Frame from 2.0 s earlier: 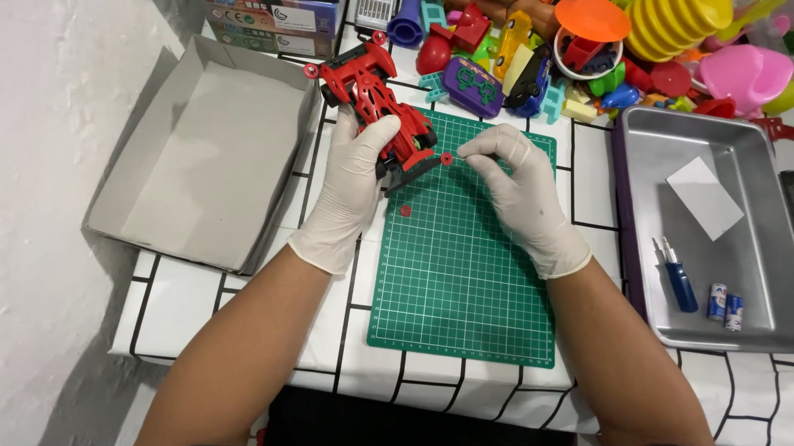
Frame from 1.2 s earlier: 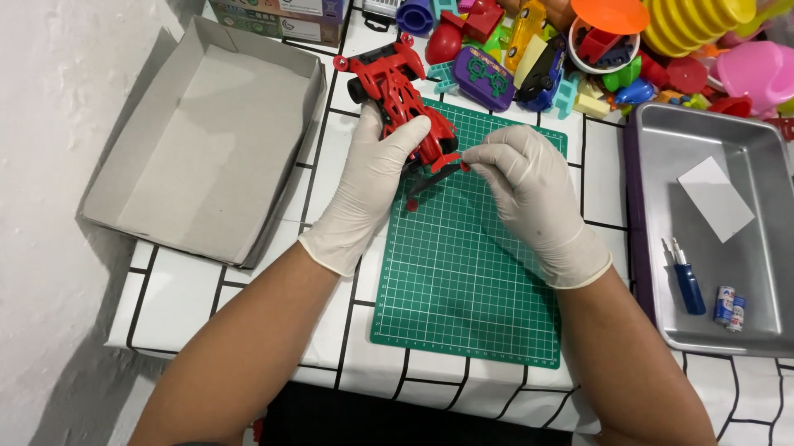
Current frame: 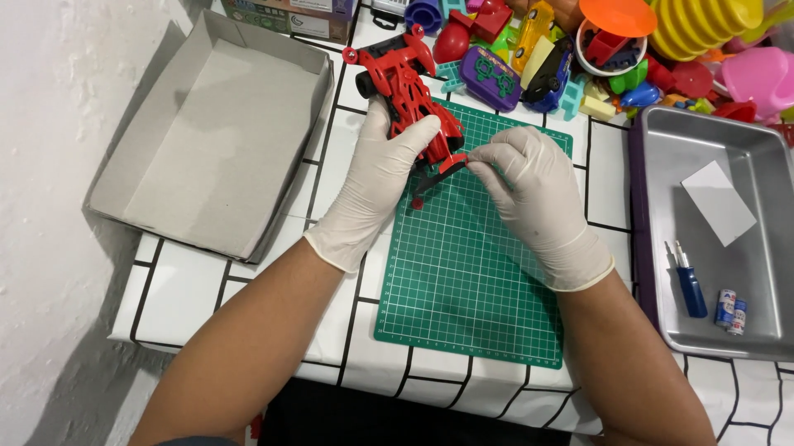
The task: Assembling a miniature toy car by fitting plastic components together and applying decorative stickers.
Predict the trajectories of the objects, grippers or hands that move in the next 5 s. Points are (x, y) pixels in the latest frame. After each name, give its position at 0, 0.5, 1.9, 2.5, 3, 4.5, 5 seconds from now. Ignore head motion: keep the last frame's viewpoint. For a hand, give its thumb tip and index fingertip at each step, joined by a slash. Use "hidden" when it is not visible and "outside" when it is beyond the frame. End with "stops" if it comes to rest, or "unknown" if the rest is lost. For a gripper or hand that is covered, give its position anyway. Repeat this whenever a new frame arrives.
red toy race car: (409, 107) (408, 104) (376, 83) (382, 84) (394, 96) (389, 92) (387, 95)
small red roller wheel: (417, 203) (417, 203) (417, 202) (444, 177) (440, 173) (431, 172) (432, 172)
left hand: (444, 115)/(412, 77) (445, 114)/(416, 74) (411, 89)/(363, 53) (417, 83)/(375, 57) (431, 101)/(396, 74) (428, 96)/(390, 71) (422, 100)/(386, 75)
right hand: (471, 158)/(478, 158) (490, 153)/(483, 150) (420, 202)/(418, 192) (440, 180)/(438, 161) (439, 180)/(438, 157) (428, 177)/(429, 158) (421, 181)/(433, 162)

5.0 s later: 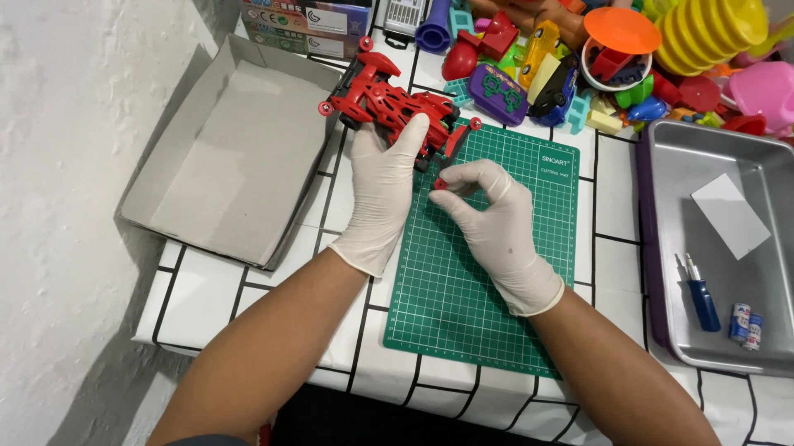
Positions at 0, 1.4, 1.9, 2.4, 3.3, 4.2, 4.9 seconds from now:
red toy race car: (397, 111) (377, 109) (393, 115) stops
left hand: (430, 116)/(396, 93) (415, 115)/(381, 95) (425, 125)/(383, 101) (427, 123)/(383, 99) (430, 128)/(379, 97) (425, 124)/(376, 98) (427, 130)/(382, 108)
right hand: (429, 193)/(441, 175) (463, 171)/(459, 168) (451, 176)/(445, 172) (450, 176)/(444, 171) (439, 175)/(443, 176) (446, 180)/(446, 176) (441, 182)/(446, 184)

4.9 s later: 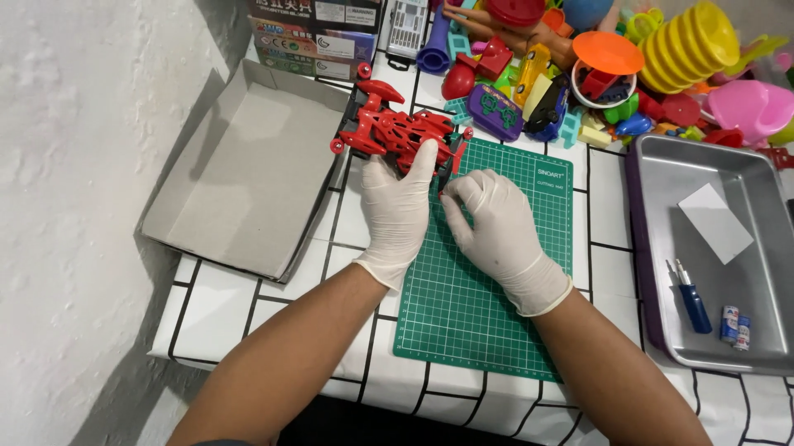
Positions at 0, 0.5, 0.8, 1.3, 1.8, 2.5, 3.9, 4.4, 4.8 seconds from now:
red toy race car: (401, 134) (433, 147) (456, 172) (492, 245) (424, 224) (281, 147) (491, 238) stops
small red roller wheel: (442, 196) (453, 225) (443, 243) (455, 316) (368, 305) hidden (463, 294) (472, 295) (472, 295)
shallow gray cardboard box: (248, 171) (248, 171) (248, 171) (248, 171) (248, 171) (248, 171) (492, 252) (499, 256) (499, 256)
sticker sheet with white back: (716, 223) (716, 223) (716, 223) (716, 223) (716, 223) (716, 223) (716, 223) (716, 223) (698, 212)
left hand: (434, 148)/(390, 128) (457, 152)/(433, 122) (479, 176)/(465, 150) (509, 264)/(487, 211) (425, 232)/(398, 185) (284, 149)/(272, 139) (436, 208)/(437, 210) (454, 193)/(444, 164) (472, 194)/(469, 148)
right hand: (446, 196)/(451, 198) (530, 167)/(517, 150) (526, 166)/(509, 156) (506, 260)/(509, 236) (438, 269)/(446, 224) (292, 172)/(288, 161) (551, 251)/(551, 217) (692, 223)/(724, 204) (685, 225)/(717, 224)

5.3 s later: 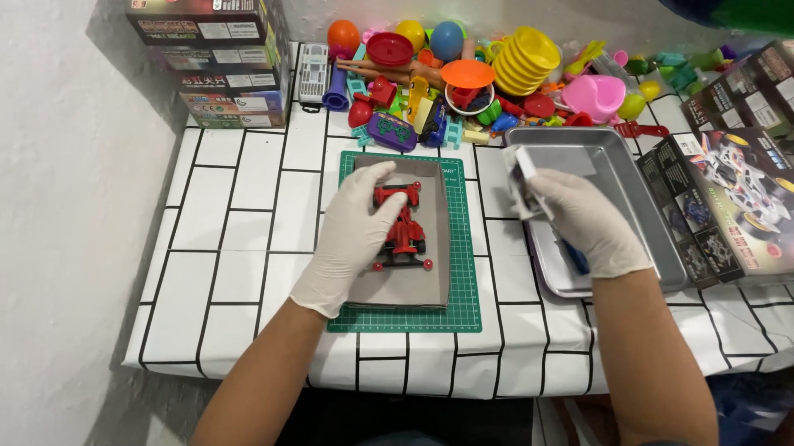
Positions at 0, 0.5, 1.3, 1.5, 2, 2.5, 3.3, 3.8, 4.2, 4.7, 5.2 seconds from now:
red toy race car: (401, 225) (401, 225) (404, 228) (397, 230) (383, 230) (383, 230) (383, 230) (383, 230) (383, 230) (386, 221) (496, 193)
small red roller wheel: (377, 266) (377, 266) (367, 269) (364, 270) (358, 271) (360, 272) (360, 272) (360, 272) (360, 272) (434, 280) (542, 291)
shallow gray cardboard box: (399, 235) (399, 235) (399, 235) (399, 235) (399, 235) (399, 235) (399, 235) (399, 235) (399, 235) (402, 228) (522, 203)
sticker sheet with white back: (528, 182) (427, 225) (437, 212) (431, 215) (425, 230) (424, 234) (436, 215) (415, 223) (415, 223) (421, 217) (554, 196)
left hand: (403, 197)/(395, 163) (411, 200)/(411, 191) (408, 240)/(402, 212) (396, 239)/(387, 221) (357, 221)/(360, 194) (338, 239)/(333, 217) (348, 237)/(346, 222) (344, 242)/(341, 222) (354, 242)/(345, 223) (361, 236)/(355, 226) (458, 205)/(451, 176)
right hand: (528, 181)/(520, 173) (437, 223)/(431, 207) (460, 211)/(461, 188) (449, 216)/(451, 192) (442, 223)/(447, 212) (439, 249)/(440, 217) (457, 227)/(459, 237) (441, 246)/(454, 226) (437, 265)/(451, 249) (447, 253)/(451, 233) (574, 260)/(577, 229)

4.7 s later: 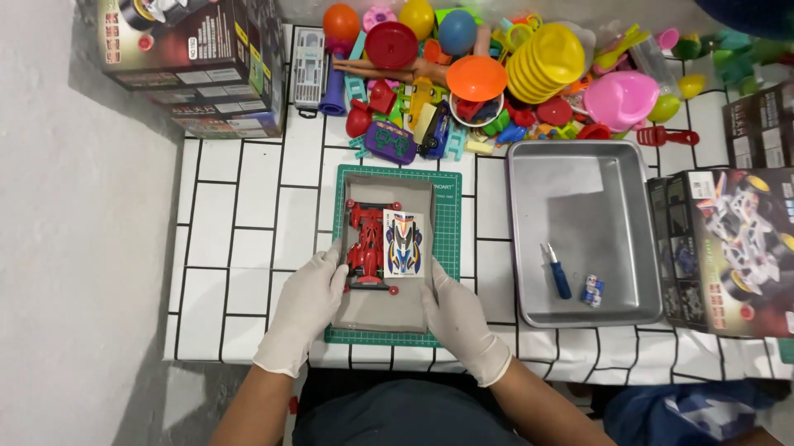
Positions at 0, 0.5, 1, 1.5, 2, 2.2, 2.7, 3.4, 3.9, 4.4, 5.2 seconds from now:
red toy race car: (370, 245) (460, 274) (718, 420) outside outside outside outside outside outside outside outside
small red roller wheel: (405, 321) (490, 362) (621, 424) outside outside outside outside hidden hidden hidden hidden
shallow gray cardboard box: (385, 254) (484, 288) outside outside outside outside outside outside outside outside outside
sticker sheet with white back: (403, 244) (515, 282) outside outside outside outside outside outside outside outside outside
left hand: (344, 266)/(342, 246) (415, 299)/(418, 254) (692, 396)/(701, 354) outside outside outside outside outside outside outside outside
right hand: (423, 286)/(433, 257) (518, 350)/(535, 305) outside outside outside outside outside outside outside outside outside

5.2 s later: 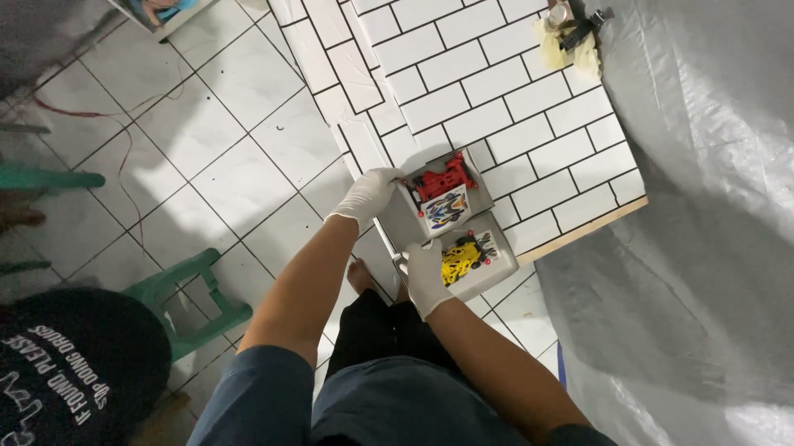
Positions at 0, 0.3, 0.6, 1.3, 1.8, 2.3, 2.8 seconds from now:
left hand: (389, 185)/(404, 178) (392, 191)/(401, 177) (369, 196)/(368, 181) (291, 407)/(266, 382) outside outside outside
right hand: (405, 249)/(430, 234) (410, 244)/(429, 236) (414, 244)/(423, 224) (342, 328)/(330, 302) outside outside outside

